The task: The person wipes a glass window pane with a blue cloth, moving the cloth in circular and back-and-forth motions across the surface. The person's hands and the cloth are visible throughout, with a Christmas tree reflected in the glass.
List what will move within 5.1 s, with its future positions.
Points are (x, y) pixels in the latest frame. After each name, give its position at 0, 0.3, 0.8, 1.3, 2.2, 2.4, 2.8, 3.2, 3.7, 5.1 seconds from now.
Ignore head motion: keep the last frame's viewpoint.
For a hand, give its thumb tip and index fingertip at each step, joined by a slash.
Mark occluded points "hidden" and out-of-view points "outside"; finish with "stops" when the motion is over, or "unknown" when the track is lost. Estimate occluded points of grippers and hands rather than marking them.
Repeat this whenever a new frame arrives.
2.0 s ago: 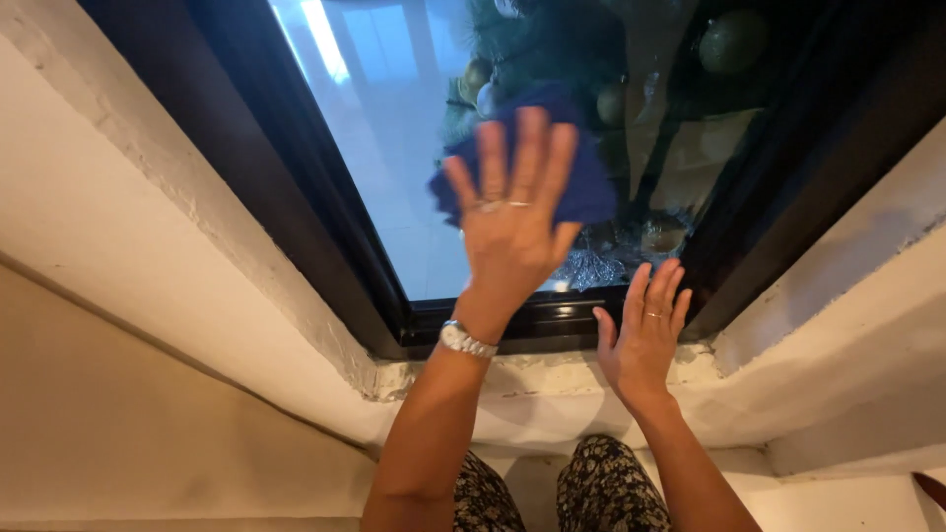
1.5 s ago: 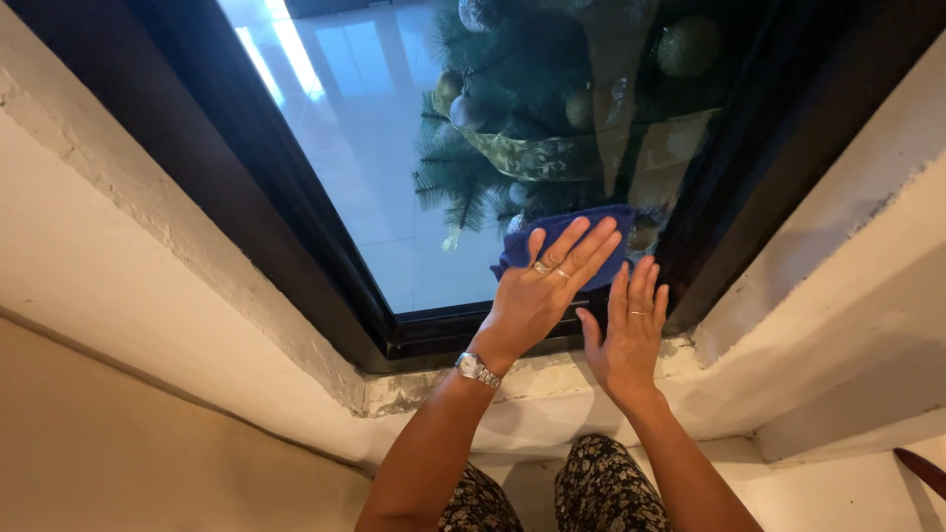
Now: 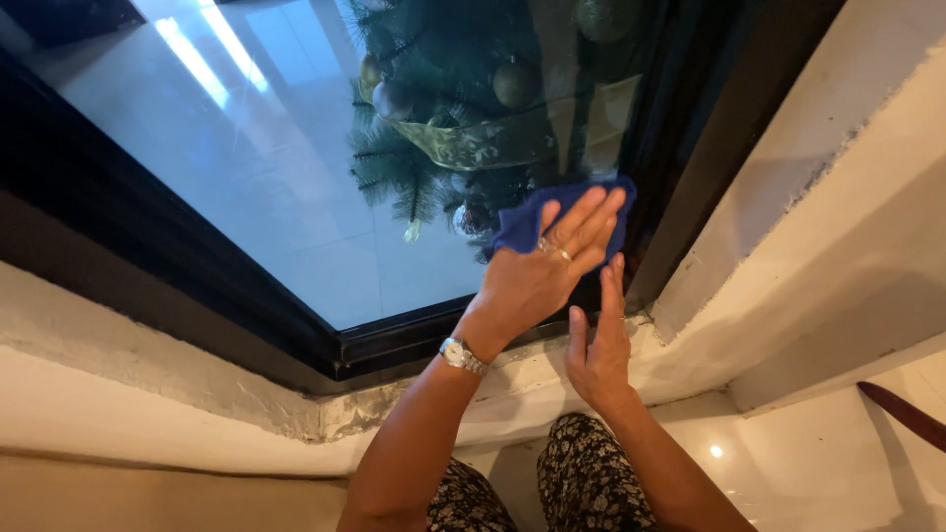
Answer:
blue cloth: (565, 228) (556, 256) (548, 296) (544, 306) (567, 98) (571, 126) (568, 198) (552, 261) (473, 182) (559, 204)
left hand: (584, 247)/(616, 212) (573, 278)/(604, 247) (580, 316)/(585, 296) (562, 330)/(577, 295) (594, 160)/(663, 39) (583, 182)/(664, 78) (586, 225)/(637, 168) (567, 279)/(609, 245) (530, 208)/(542, 137) (581, 217)/(626, 176)
right hand: (577, 308)/(606, 269) (576, 315)/(618, 270) (583, 316)/(617, 268) (595, 321)/(619, 267) (584, 325)/(614, 269) (589, 324)/(615, 270) (595, 324)/(619, 269) (596, 324)/(619, 272) (587, 323)/(613, 271) (595, 320)/(616, 267)

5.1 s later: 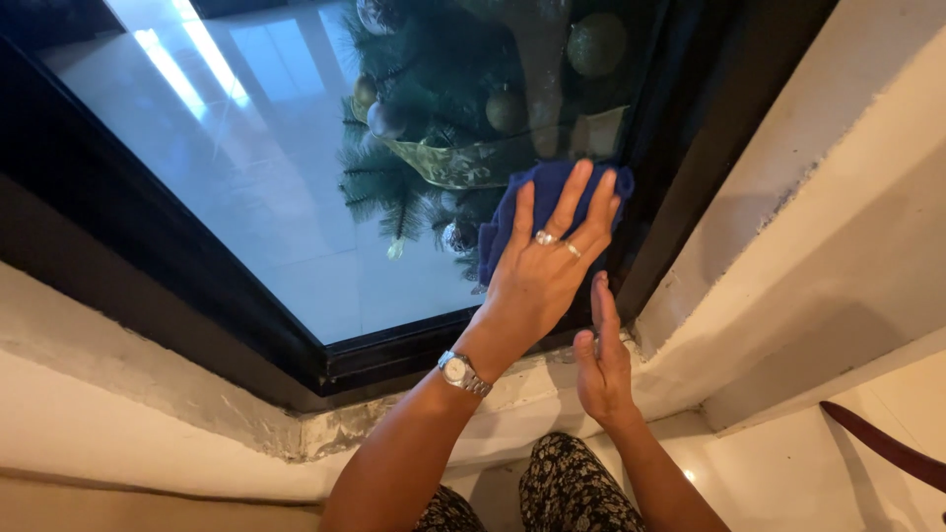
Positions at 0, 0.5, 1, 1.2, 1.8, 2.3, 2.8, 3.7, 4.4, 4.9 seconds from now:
blue cloth: (553, 222) (547, 252) (579, 86) (579, 96) (558, 188) (518, 223) (632, 68) (591, 151) (526, 103) (616, 28)
left hand: (573, 234)/(616, 197) (561, 266)/(605, 238) (590, 148)/(670, 25) (582, 146)/(670, 41) (554, 220)/(632, 153) (535, 232)/(582, 202) (605, 103)/(720, 11) (568, 180)/(670, 118) (539, 162)/(566, 73) (599, 57)/outside

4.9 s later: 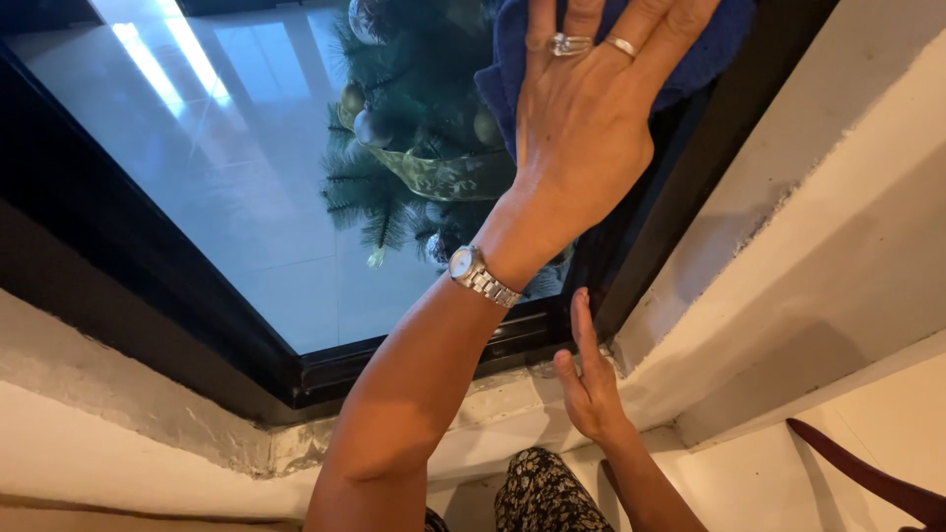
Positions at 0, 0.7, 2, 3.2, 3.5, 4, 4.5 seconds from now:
blue cloth: (609, 52) (577, 120) (398, 140) (424, 238) (354, 131) (250, 148) (270, 268)
left hand: (591, 79)/outside (554, 158)/(673, 108) (494, 168)/(464, 90) (436, 258)/(466, 200) (438, 194)/(401, 83) (351, 158)/(213, 99) (319, 299)/(255, 231)

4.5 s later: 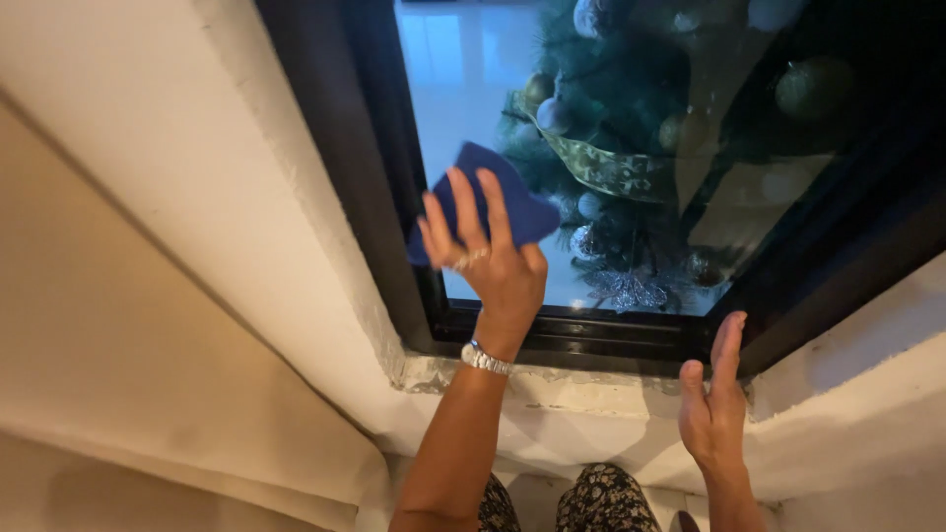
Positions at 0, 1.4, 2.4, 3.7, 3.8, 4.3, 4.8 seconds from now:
blue cloth: (479, 210) (465, 114) (425, 199) (436, 236) (435, 248) (454, 308) (417, 182)
left hand: (502, 247)/(484, 175) (515, 137)/(430, 75) (447, 226)/(429, 168) (442, 253)/(410, 214) (440, 262)/(411, 223) (472, 303)/(429, 263) (401, 214)/(410, 141)
right hand: (694, 365)/(738, 320) (690, 361)/(738, 321) (593, 365)/(630, 325) (574, 367)/(602, 322) stops

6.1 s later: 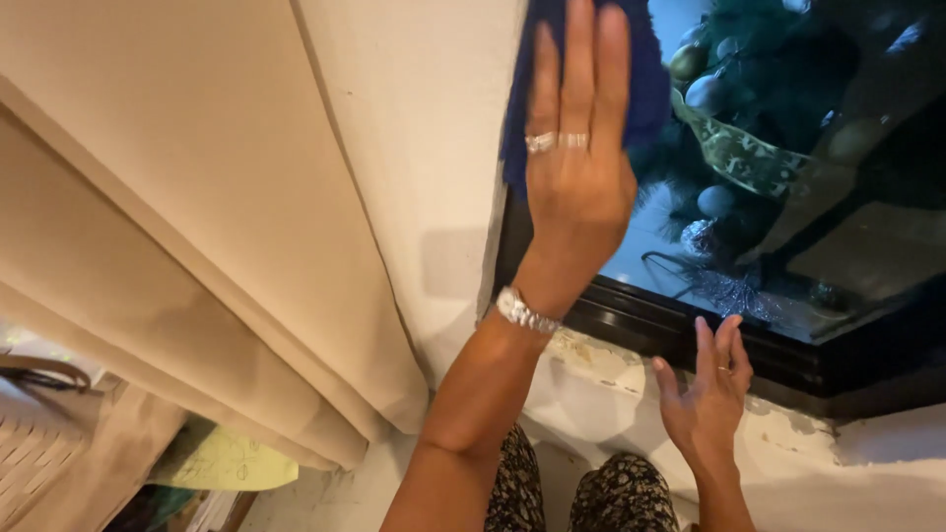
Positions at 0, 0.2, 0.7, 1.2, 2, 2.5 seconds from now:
blue cloth: (584, 81) (576, 99) (542, 218) (543, 236) (569, 156) (540, 258)
left hand: (565, 124)/(625, 46) (536, 129)/(596, 41) (548, 215)/(545, 180) (568, 254)/(546, 212) (555, 171)/(582, 114) (543, 267)/(544, 225)

